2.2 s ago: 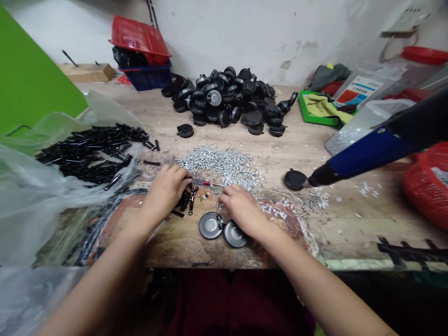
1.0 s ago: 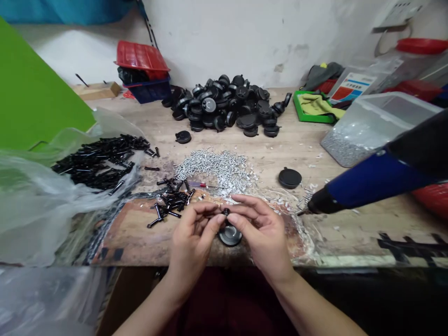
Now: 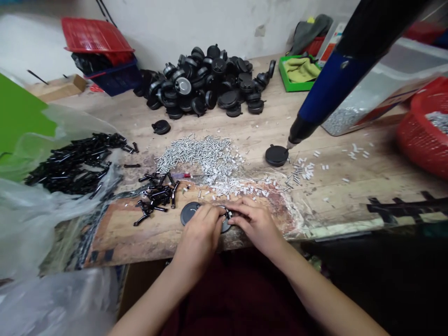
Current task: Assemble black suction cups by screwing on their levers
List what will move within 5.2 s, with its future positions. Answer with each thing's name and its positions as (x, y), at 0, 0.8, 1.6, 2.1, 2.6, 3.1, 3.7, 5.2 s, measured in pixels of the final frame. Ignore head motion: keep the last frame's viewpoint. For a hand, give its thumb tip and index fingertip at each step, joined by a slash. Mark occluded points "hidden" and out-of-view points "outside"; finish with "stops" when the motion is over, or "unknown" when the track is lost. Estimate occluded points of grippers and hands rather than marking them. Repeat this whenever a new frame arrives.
black round suction cup: (223, 219) (221, 217) (223, 232) (223, 236) (215, 223) (216, 208) (218, 198) (221, 220)
glossy black lever: (228, 214) (229, 214) (214, 218) (213, 219) (199, 217) (215, 204) (225, 200) (231, 219)
left hand: (221, 218)/(226, 217) (220, 226)/(227, 228) (212, 228)/(214, 220) (211, 230)/(214, 221) (202, 235)/(204, 222) (188, 193)/(190, 193) (203, 180)/(202, 184) (217, 204)/(219, 205)
right hand: (229, 219)/(221, 206) (229, 217)/(222, 208) (212, 254)/(214, 212) (214, 259)/(216, 216) (211, 230)/(200, 211) (217, 203)/(221, 192) (225, 197)/(230, 185) (226, 211)/(223, 198)

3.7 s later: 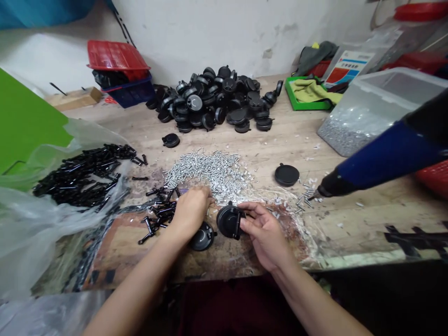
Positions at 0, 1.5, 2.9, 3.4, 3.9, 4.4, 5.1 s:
black round suction cup: (229, 220) (233, 250) (159, 229) (159, 230) (176, 235) (211, 242) (228, 252)
glossy black lever: (237, 224) (246, 249) hidden hidden (171, 219) (206, 223) (223, 234)
blue and black electric screwdriver: (410, 142) (410, 142) (410, 142) (410, 142) (410, 142) (410, 142) (393, 124)
left hand: (212, 198)/(211, 201) (231, 232)/(233, 233) (162, 228)/(168, 221) (161, 226)/(168, 217) (185, 233)/(186, 218) (228, 244)/(218, 222) (240, 251)/(238, 241)
right hand: (238, 222)/(242, 208) (240, 240)/(237, 224) (193, 183)/(191, 186) (184, 184)/(181, 188) (190, 216)/(178, 222) (229, 225)/(222, 232) (303, 177)/(338, 132)

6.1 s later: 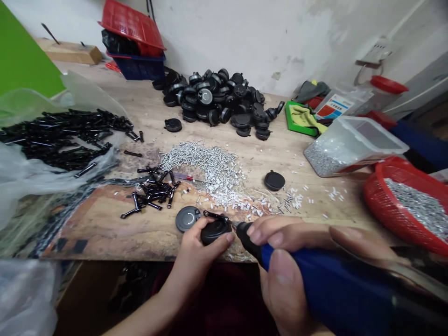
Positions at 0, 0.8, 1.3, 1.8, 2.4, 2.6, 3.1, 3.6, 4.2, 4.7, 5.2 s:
black round suction cup: (216, 232) (213, 240) (218, 240) (208, 248) (142, 234) (143, 233) (143, 227) stops
glossy black lever: (215, 216) (217, 226) (221, 224) (210, 232) (139, 231) stops
glossy black lever: hidden hidden hidden hidden hidden hidden hidden hidden (186, 188) (198, 203) (200, 205)
blue and black electric screwdriver: (357, 289) (330, 264) (354, 256) (356, 124) stops
left hand: (233, 233)/(225, 228) (232, 246)/(221, 239) (237, 246)/(226, 237) (229, 260)/(222, 230) (148, 245)/(148, 216) (146, 247)/(146, 218) (167, 202)/(175, 210) (175, 203)/(180, 207) (192, 194)/(196, 188) (202, 206)/(204, 198) (199, 210)/(206, 201)
right hand: (270, 247)/(325, 221) (260, 245)/(294, 233) (286, 234)/(328, 202) (236, 259)/(243, 234) (153, 236)/(149, 234) (153, 233)/(153, 232) (172, 231)/(169, 227) (216, 195)/(213, 200) (209, 191)/(206, 192) (206, 204)/(202, 199) (201, 207)/(204, 203)

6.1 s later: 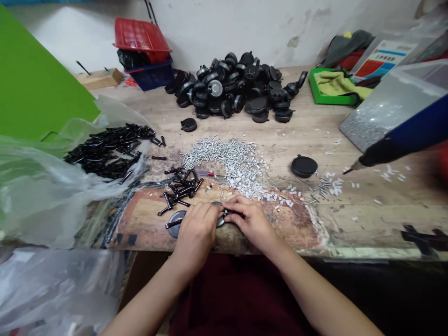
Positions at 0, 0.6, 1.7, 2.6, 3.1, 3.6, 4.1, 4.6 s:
black round suction cup: (218, 215) (218, 215) (224, 221) (222, 226) (229, 218) (240, 214) (245, 200) (246, 199)
glossy black lever: (225, 213) (227, 212) (217, 211) (216, 214) (224, 211) (235, 212) (245, 202) (250, 202)
left hand: (220, 214)/(222, 213) (217, 218)/(224, 208) (215, 220)/(219, 208) (214, 224)/(217, 213) (220, 221)/(226, 208) (227, 208)/(232, 200) (221, 176)/(224, 177) (227, 175)/(226, 177)
right hand: (226, 215)/(216, 207) (225, 216)/(218, 207) (215, 239)/(222, 202) (212, 244)/(214, 209) (230, 223)/(221, 203) (243, 209)/(233, 197) (250, 197)/(248, 185) (253, 196)/(252, 183)

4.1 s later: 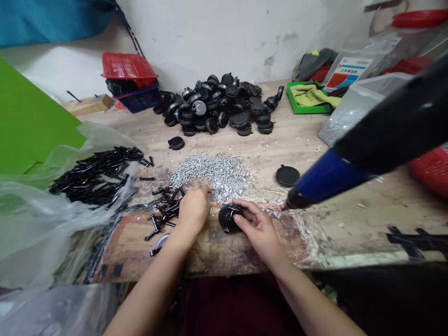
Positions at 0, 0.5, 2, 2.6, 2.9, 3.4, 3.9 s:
black round suction cup: (230, 218) (231, 218) (232, 236) (232, 234) (232, 234) (214, 236) (189, 221)
glossy black lever: (230, 220) (235, 220) (235, 241) (235, 240) (235, 240) (212, 234) (181, 214)
left hand: (208, 194)/(212, 194) (213, 193)/(213, 195) (222, 231)/(227, 227) (225, 230)/(228, 220) (224, 246)/(232, 226) (221, 241)/(211, 214) (194, 220)/(192, 204)
right hand: (235, 215)/(233, 202) (237, 214)/(237, 200) (236, 229)/(234, 215) (237, 228)/(236, 214) (237, 229)/(237, 215) (214, 232)/(218, 221) (207, 178)/(204, 181)

